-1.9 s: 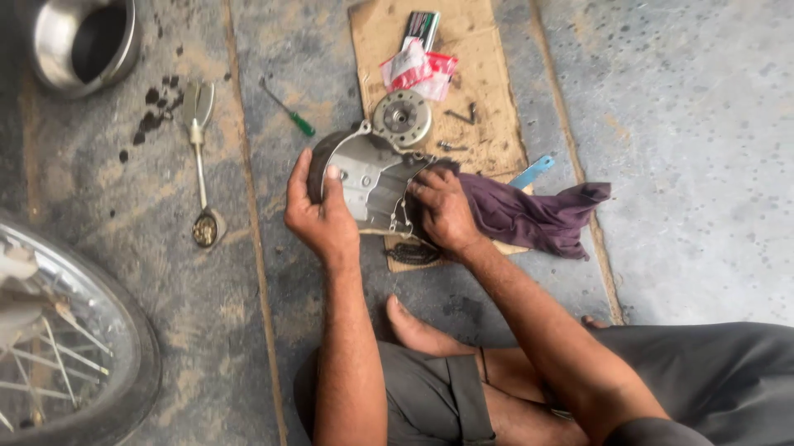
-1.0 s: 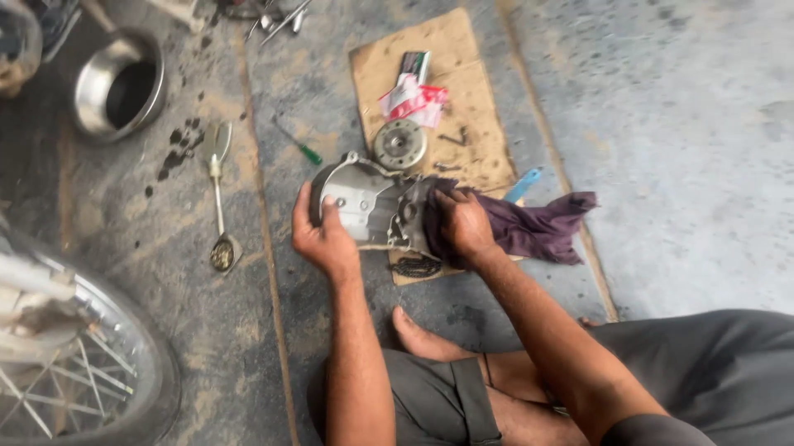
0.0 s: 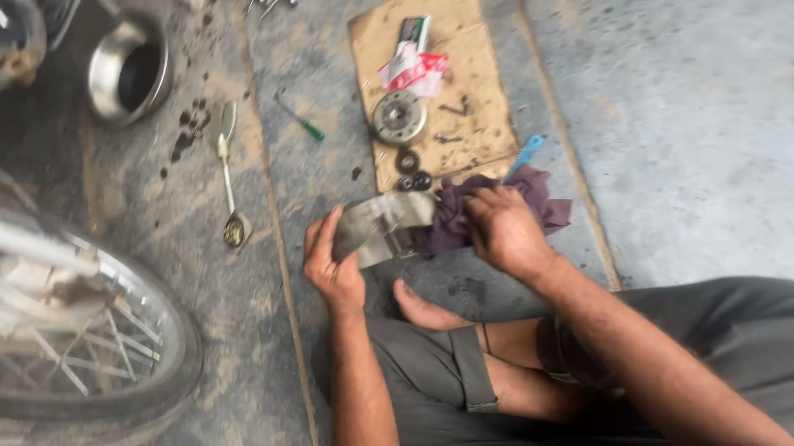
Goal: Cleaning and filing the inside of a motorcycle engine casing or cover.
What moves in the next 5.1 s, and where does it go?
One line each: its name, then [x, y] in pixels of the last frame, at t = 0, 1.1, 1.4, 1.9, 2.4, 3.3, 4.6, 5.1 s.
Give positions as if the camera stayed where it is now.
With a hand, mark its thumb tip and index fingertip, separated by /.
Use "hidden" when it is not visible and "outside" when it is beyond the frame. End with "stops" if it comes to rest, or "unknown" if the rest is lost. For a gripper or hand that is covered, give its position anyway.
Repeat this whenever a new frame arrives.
grey metal engine cover: [395, 229] [361, 253] [381, 250] [386, 270] [394, 238] [373, 230] [388, 261] [408, 267]
purple rag: [496, 208] [472, 214] [482, 213] [464, 222] [461, 216] [458, 219] [490, 242] [505, 227]
left hand: [345, 242]/[337, 209] [337, 252]/[334, 230] [360, 244]/[353, 231] [412, 273]/[342, 200] [410, 240]/[348, 184] [396, 242]/[344, 202] [360, 283]/[321, 243] [381, 301]/[350, 265]
right hand: [472, 226]/[468, 204] [389, 256]/[368, 240] [385, 202]/[378, 190] [416, 274]/[400, 229] [450, 262]/[432, 214] [407, 270]/[393, 231] [481, 204]/[478, 188] [514, 220]/[516, 208]

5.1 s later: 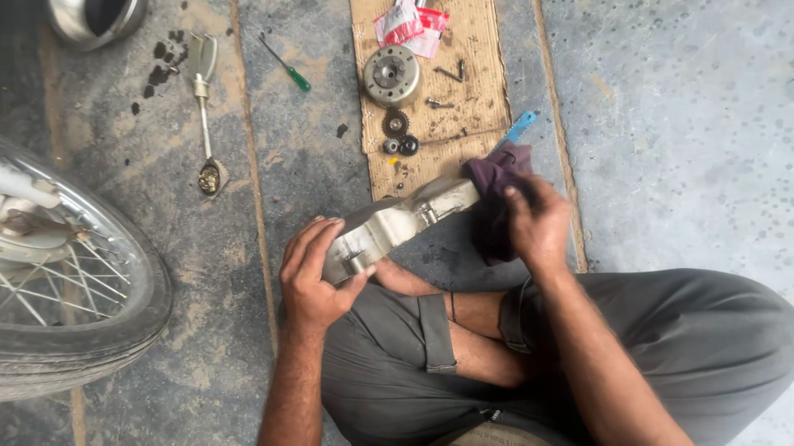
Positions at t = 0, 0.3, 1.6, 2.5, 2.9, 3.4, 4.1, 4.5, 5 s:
grey metal engine cover: [397, 229] [394, 230] [387, 237] [388, 219] [396, 223] [405, 226] [403, 239] [421, 230] [423, 230]
purple rag: [499, 198] [479, 162] [477, 186] [508, 175] [510, 197] [509, 217] [536, 244] [588, 263] [563, 282]
left hand: [365, 262]/[335, 221] [392, 278]/[352, 232] [390, 270]/[356, 226] [381, 246]/[338, 202] [400, 247]/[356, 202] [401, 253]/[359, 208] [424, 292]/[368, 210] [414, 279]/[366, 203] [426, 260]/[373, 190]
right hand: [509, 191]/[512, 179] [448, 222]/[444, 215] [467, 235]/[470, 235] [446, 220]/[444, 200] [449, 216]/[447, 185] [485, 264]/[476, 253] [416, 257]/[408, 238] [420, 280]/[401, 246] [428, 244]/[446, 236]

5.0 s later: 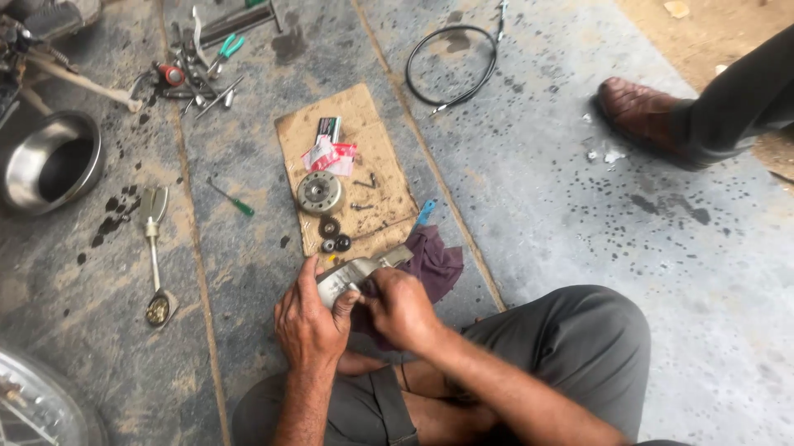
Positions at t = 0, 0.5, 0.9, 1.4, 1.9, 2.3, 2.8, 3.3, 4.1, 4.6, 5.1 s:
grey metal engine cover: [354, 275] [349, 286] [348, 278] [326, 281] [346, 270] [368, 290] [367, 302] [367, 280] [368, 286] [371, 291] [375, 285]
purple rag: [428, 266] [413, 274] [403, 274] [384, 282] [395, 290] [390, 317] [390, 317] [390, 317] [424, 332] [444, 332] [459, 311]
left hand: [357, 294]/[313, 254] [367, 302]/[331, 247] [342, 284]/[312, 235] [315, 284]/[292, 237] [319, 267]/[298, 227] [368, 287]/[348, 256] [362, 290]/[345, 261] [360, 263]/[343, 243] [345, 271]/[331, 253] [344, 273]/[329, 255] [355, 261]/[340, 243]
right hand: [365, 293]/[377, 284] [374, 304]/[365, 296] [398, 331]/[381, 314] [353, 295]/[345, 264] [429, 344]/[427, 332] [426, 223]/[448, 222] [438, 216]/[445, 206] unknown

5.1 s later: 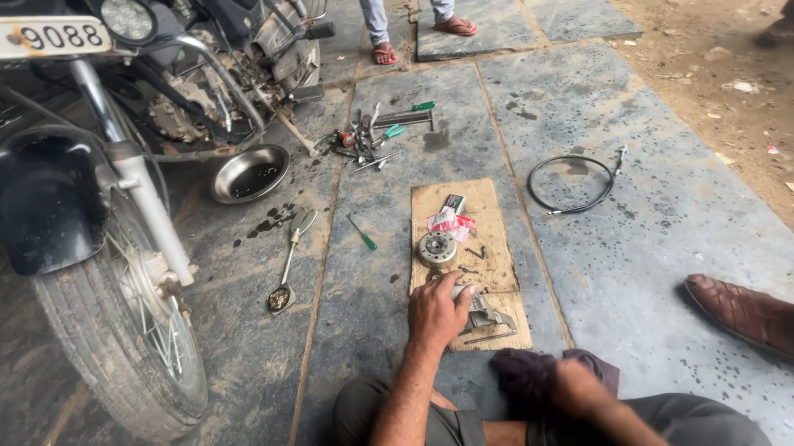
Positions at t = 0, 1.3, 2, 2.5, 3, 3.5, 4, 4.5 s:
grey metal engine cover: [480, 317] [480, 303] stops
purple rag: [543, 378] [525, 373] [524, 364] stops
right hand: [551, 385]/[554, 385] [540, 352]/[535, 353] [532, 288]/[539, 281] [520, 287]/[529, 275] [518, 292]/[527, 279] stops

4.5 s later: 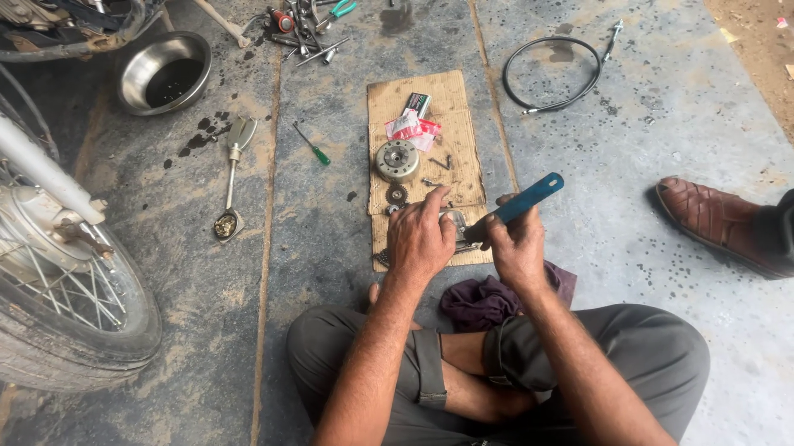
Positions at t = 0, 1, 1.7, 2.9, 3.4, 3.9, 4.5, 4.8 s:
grey metal engine cover: [457, 230] [456, 235] [446, 235] [439, 236] [434, 247] stops
blue hacksaw blade: [515, 207] [512, 206] [481, 187] [451, 171] [433, 186] [421, 179] [460, 181] [456, 183]
left hand: [446, 218]/[444, 187] [444, 219]/[442, 186] [426, 212]/[424, 171] [411, 208]/[410, 168] [406, 212]/[408, 171] stops
right hand: [495, 217]/[504, 201] [492, 212]/[503, 197] [466, 197]/[472, 181] [436, 205]/[433, 187] [429, 201]/[425, 187] [419, 220]/[406, 213] [449, 195]/[450, 183] [443, 198]/[445, 187]

